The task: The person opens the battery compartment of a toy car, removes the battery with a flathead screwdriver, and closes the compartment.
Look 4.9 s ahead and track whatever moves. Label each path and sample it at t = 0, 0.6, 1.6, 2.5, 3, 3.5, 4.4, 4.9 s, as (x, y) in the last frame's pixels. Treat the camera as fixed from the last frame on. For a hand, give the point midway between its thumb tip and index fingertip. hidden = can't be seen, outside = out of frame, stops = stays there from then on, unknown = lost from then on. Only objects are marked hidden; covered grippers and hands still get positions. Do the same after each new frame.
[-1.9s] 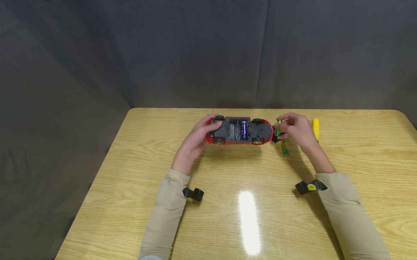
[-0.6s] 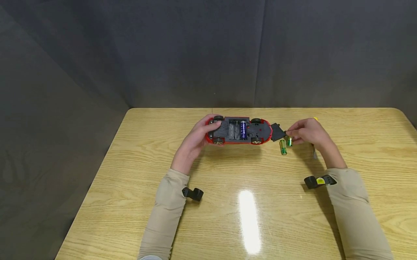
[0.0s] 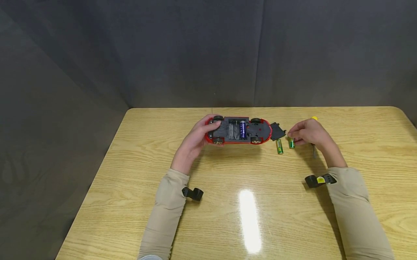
right hand: (285, 134) (285, 136) (289, 125) (285, 115) (285, 113) (284, 112) (281, 113) (279, 115)

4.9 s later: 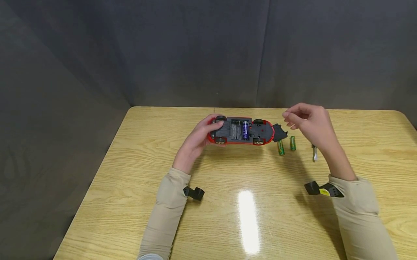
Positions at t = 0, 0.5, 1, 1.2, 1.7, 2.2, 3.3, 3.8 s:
right hand: (282, 116) (281, 116) (278, 117) (278, 117) (276, 118) (275, 116) (264, 114) (255, 115)

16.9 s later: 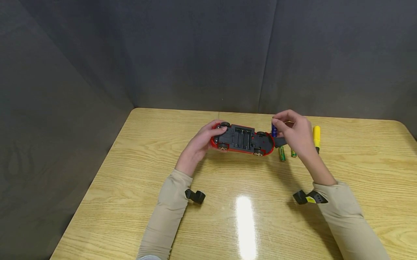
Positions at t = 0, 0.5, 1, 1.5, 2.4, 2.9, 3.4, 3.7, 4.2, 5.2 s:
blue battery: (274, 129) (276, 131) (276, 132) (277, 134) (278, 137) (279, 138) (279, 139) (280, 139) (281, 140) (282, 142)
right hand: (270, 120) (271, 122) (272, 123) (273, 125) (274, 127) (275, 129) (276, 130) stops

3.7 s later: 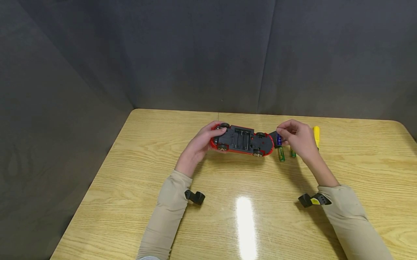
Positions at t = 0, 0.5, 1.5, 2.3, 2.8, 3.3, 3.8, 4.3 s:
blue battery: (280, 139) (280, 141) (282, 142) (283, 146) (284, 148) (285, 151) stops
right hand: (275, 130) (276, 130) (277, 132) (278, 137) (279, 139) (279, 142) (278, 145) (280, 139)

